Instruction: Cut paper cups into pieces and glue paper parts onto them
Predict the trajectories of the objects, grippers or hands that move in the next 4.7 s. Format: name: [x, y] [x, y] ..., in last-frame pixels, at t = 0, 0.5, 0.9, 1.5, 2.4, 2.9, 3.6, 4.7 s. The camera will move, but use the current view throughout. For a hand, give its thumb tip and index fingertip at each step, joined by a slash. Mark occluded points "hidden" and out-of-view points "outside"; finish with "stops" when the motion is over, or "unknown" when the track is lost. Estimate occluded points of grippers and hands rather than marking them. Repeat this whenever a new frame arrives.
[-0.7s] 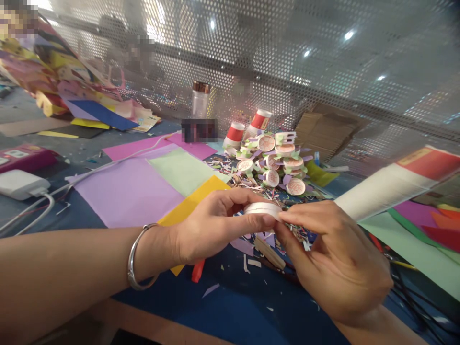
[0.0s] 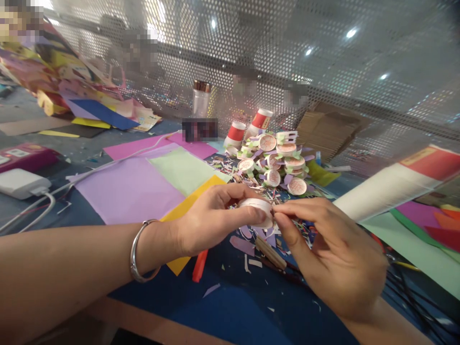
white paper cup base with purple paper strips: [257, 212] [257, 221] [254, 220] [253, 208] [255, 206] [259, 204] [264, 224] [266, 212]
left hand: [271, 216]/[269, 214] [271, 222]/[264, 223] [272, 215]/[265, 221] [261, 189]/[260, 205] [257, 189]/[257, 198] [263, 198]/[258, 206] [282, 248]/[266, 224] [259, 230]/[255, 235]
right hand: [280, 218]/[275, 213] [275, 221]/[268, 216] [276, 220]/[266, 216] [276, 212]/[277, 193] [272, 221]/[269, 206] [272, 218]/[272, 198] [278, 219]/[271, 212] [279, 213]/[288, 185]

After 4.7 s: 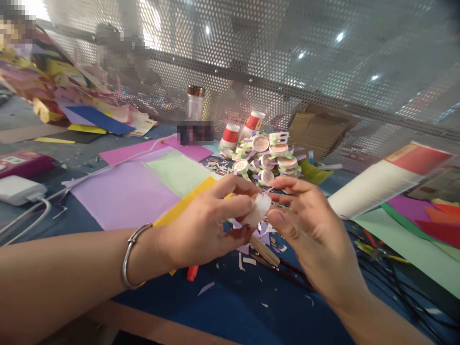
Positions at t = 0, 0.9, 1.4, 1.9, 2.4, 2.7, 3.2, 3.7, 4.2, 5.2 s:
white paper cup base with purple paper strips: [256, 210] [259, 218] [258, 221] [257, 220] [258, 220] [259, 222] [258, 221] [257, 214] stops
left hand: [250, 227]/[246, 232] [267, 211]/[257, 199] [262, 212]/[255, 207] [260, 212]/[255, 205] [258, 209]/[254, 204] [256, 210]/[255, 204] [257, 207]/[254, 210] [263, 217]/[257, 202] [263, 234]/[254, 208] [268, 230]/[261, 209]
right hand: [267, 210]/[276, 184] [260, 221]/[267, 187] [259, 227]/[267, 190] [258, 228]/[263, 191] [259, 229]/[265, 192] [261, 230]/[267, 193] [257, 225]/[262, 193] [252, 230]/[264, 193] [259, 221]/[259, 199] [260, 216]/[262, 197]

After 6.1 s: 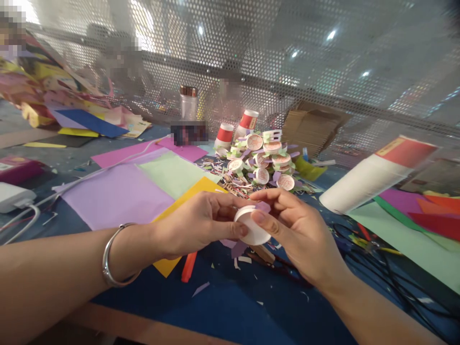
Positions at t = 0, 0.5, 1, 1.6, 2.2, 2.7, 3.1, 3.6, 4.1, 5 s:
white paper cup base with purple paper strips: [252, 224] [246, 235] [238, 211] [239, 215] [236, 209] [247, 199] [249, 200] [246, 203] [246, 208] [249, 207]
left hand: [255, 231]/[261, 216] [251, 238]/[251, 226] [243, 198]/[240, 213] [245, 202]/[246, 218] [235, 190]/[238, 199] [231, 198]/[238, 197] [254, 217]/[256, 211] [253, 222]/[246, 200] [259, 234]/[247, 206] [254, 233]/[249, 196]
right hand: [250, 212]/[251, 201] [260, 202]/[261, 210] [254, 203]/[252, 211] [251, 204]/[251, 218] [251, 218]/[248, 217] [263, 212]/[264, 217] [263, 214]/[263, 221] [257, 218]/[261, 227] [256, 224]/[260, 235] [259, 226]/[260, 235]

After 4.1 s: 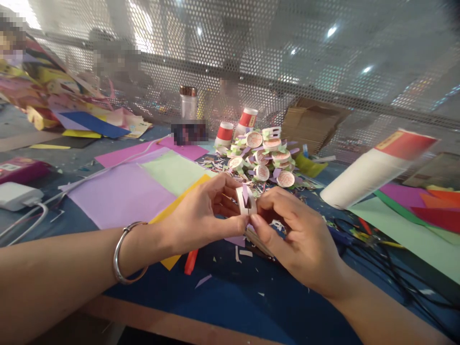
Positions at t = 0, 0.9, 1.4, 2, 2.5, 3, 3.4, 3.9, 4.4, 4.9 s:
white paper cup base with purple paper strips: [246, 201] [248, 201] [251, 205] [253, 207] [244, 204] [243, 207] [241, 206] [243, 200] [236, 198] [235, 196]
left hand: [258, 226]/[246, 200] [253, 225]/[248, 190] [256, 230]/[253, 196] [257, 233]/[254, 195] [252, 226]/[240, 200] [250, 226]/[246, 195] [243, 219]/[230, 210] [246, 183]/[238, 193] [240, 205]/[243, 185] [241, 206]/[234, 190]
right hand: [255, 217]/[259, 227] [258, 219]/[259, 227] [258, 221]/[266, 236] [260, 225]/[271, 241] [249, 222]/[258, 232] [251, 219]/[257, 229] [257, 216]/[258, 215] [256, 215]/[255, 207] [257, 211]/[254, 190] [259, 207]/[254, 200]

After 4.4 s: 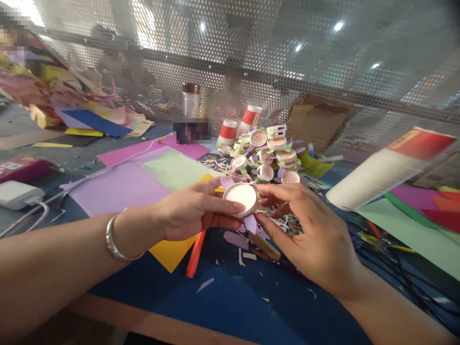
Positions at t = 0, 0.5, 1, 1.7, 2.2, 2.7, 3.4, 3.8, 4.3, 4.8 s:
white paper cup base with purple paper strips: [240, 199] [239, 198] [240, 205] [243, 213] [244, 218] [242, 209] [241, 194] [217, 175] [223, 179] [224, 173]
left hand: [245, 207]/[247, 186] [246, 208]/[239, 191] [255, 219]/[245, 205] [257, 211]/[253, 214] [261, 217]/[254, 222] [258, 203]/[250, 211] [248, 196]/[233, 179] [226, 169]/[223, 165] [228, 168]/[226, 170] [226, 161]/[225, 168]
right hand: [262, 214]/[259, 192] [265, 210]/[259, 202] [256, 219]/[256, 211] [265, 218]/[258, 208] [269, 223]/[259, 212] [269, 215]/[258, 203] [266, 203]/[261, 205] [281, 194]/[276, 195] [311, 178]/[308, 179] [331, 229]/[323, 223]

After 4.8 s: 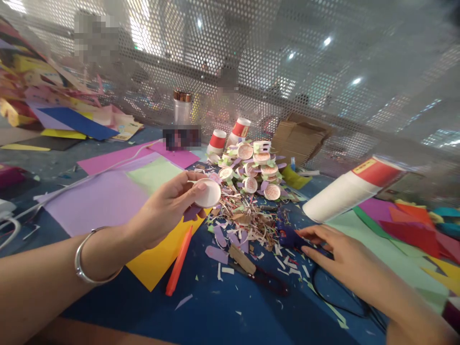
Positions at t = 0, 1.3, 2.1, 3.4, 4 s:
white paper cup base with purple paper strips: [207, 194] [222, 215] [223, 222] stops
blue hot glue gun: [302, 244] [312, 249] hidden [307, 258] [309, 258]
left hand: [209, 184]/[209, 187] [220, 217]/[227, 211] [223, 224]/[223, 217] [221, 224]/[225, 217] [222, 222]/[226, 214]
right hand: [302, 243]/[296, 236] [289, 265]/[285, 241] unknown

